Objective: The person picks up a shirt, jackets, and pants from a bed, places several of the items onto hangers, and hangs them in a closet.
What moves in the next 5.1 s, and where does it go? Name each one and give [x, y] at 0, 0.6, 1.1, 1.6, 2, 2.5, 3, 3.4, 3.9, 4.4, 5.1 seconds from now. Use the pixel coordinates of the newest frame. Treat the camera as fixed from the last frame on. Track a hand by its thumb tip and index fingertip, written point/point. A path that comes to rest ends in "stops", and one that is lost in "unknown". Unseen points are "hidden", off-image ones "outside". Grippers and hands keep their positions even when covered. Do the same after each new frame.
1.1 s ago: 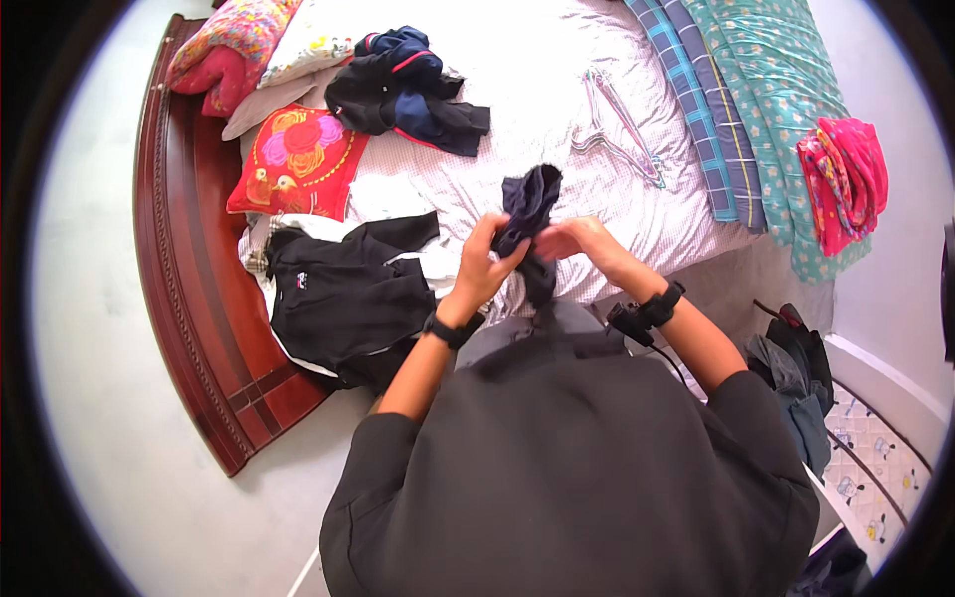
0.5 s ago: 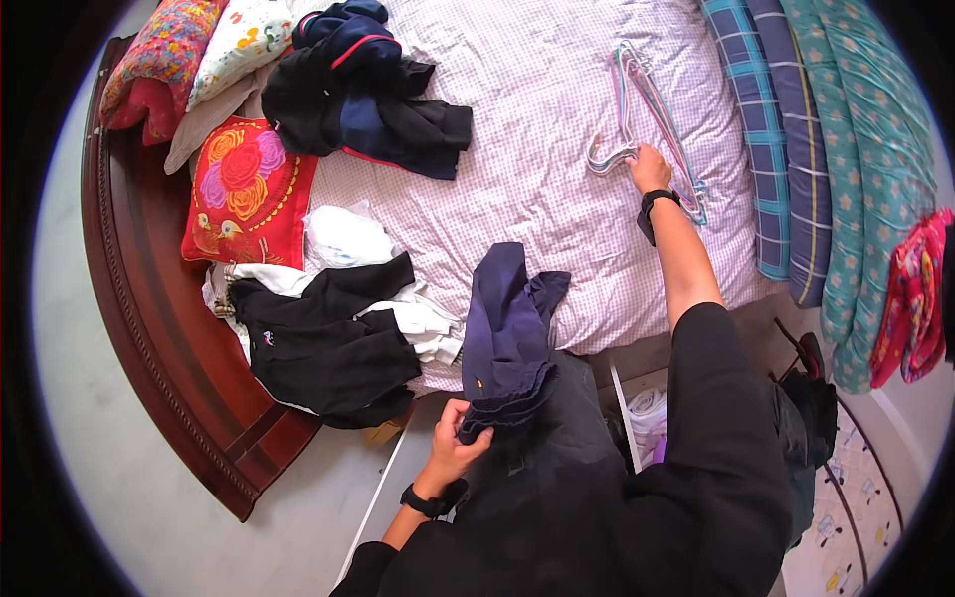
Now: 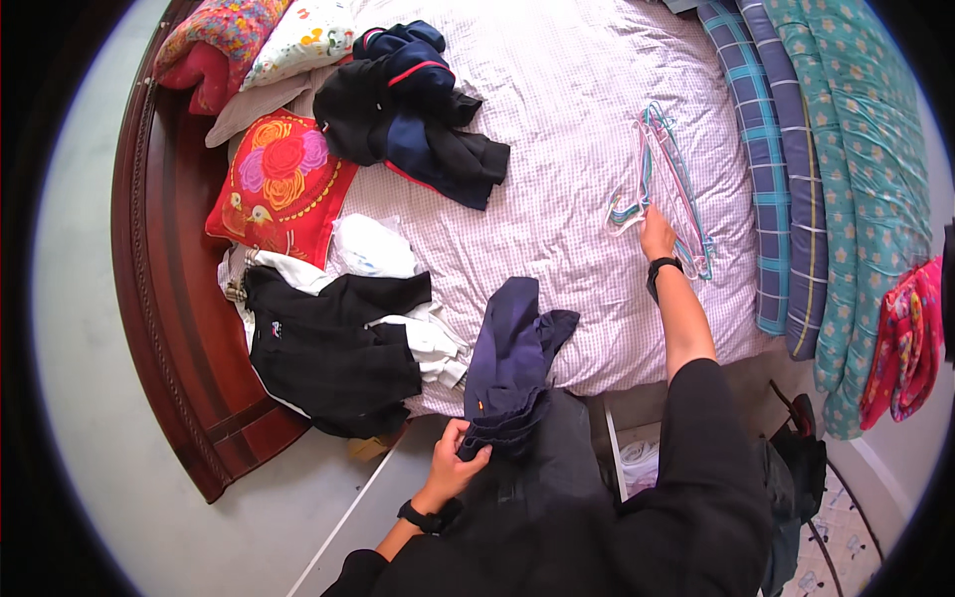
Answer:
navy pants: [512, 366] [499, 460] [444, 509] [447, 527] [447, 525] [465, 563] [472, 444] [433, 468] [489, 530] outside outside
white clothes hanger: [652, 197] [492, 447] [439, 539] [442, 555] [417, 523] [423, 471] [467, 456] [396, 460] [484, 571] outside outside
left hand: [487, 445]/[474, 429] [491, 448]/[486, 421] [411, 490]/[409, 462] [401, 508]/[420, 491] [388, 501]/[410, 477] [399, 422]/[428, 423] [416, 382]/[428, 386] [370, 419]/[372, 395] [455, 493]/[447, 478] [521, 563]/[509, 562] outside
right hand: [644, 220]/[646, 214] [561, 437]/[565, 434] [495, 550]/[508, 548] [514, 570]/[486, 555] [465, 545]/[435, 496] [504, 588]/[471, 559] [522, 490]/[503, 456] [436, 460]/[473, 459] [490, 581]/[498, 573] outside outside

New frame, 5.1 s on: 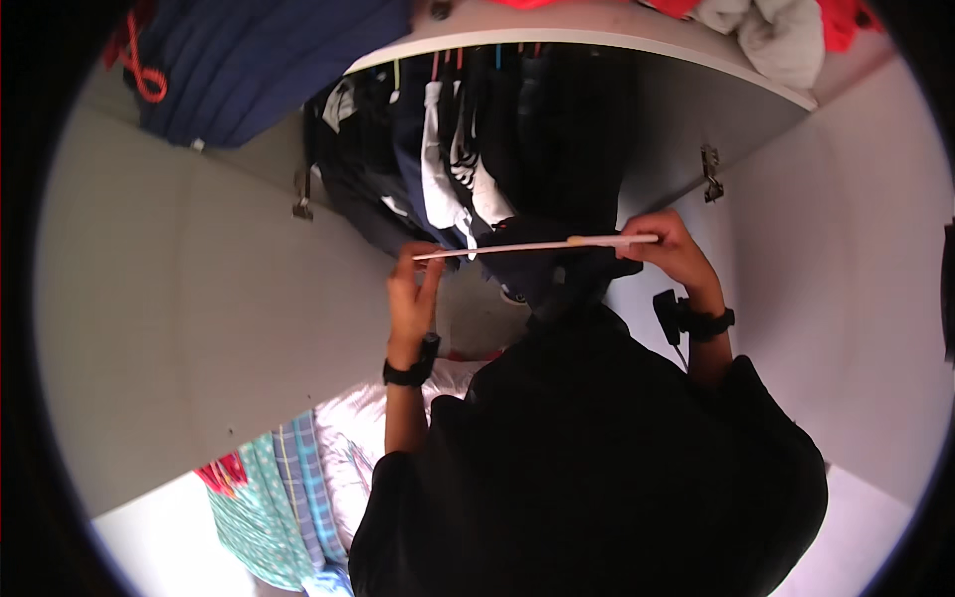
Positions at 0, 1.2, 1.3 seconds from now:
navy pants: [549, 266] [629, 140] [623, 141]
left hand: [438, 254]/[434, 250] [644, 165]/[629, 120] [646, 166]/[628, 122]
right hand: [623, 241]/[622, 244] [667, 69]/[663, 64] [667, 66]/[663, 61]

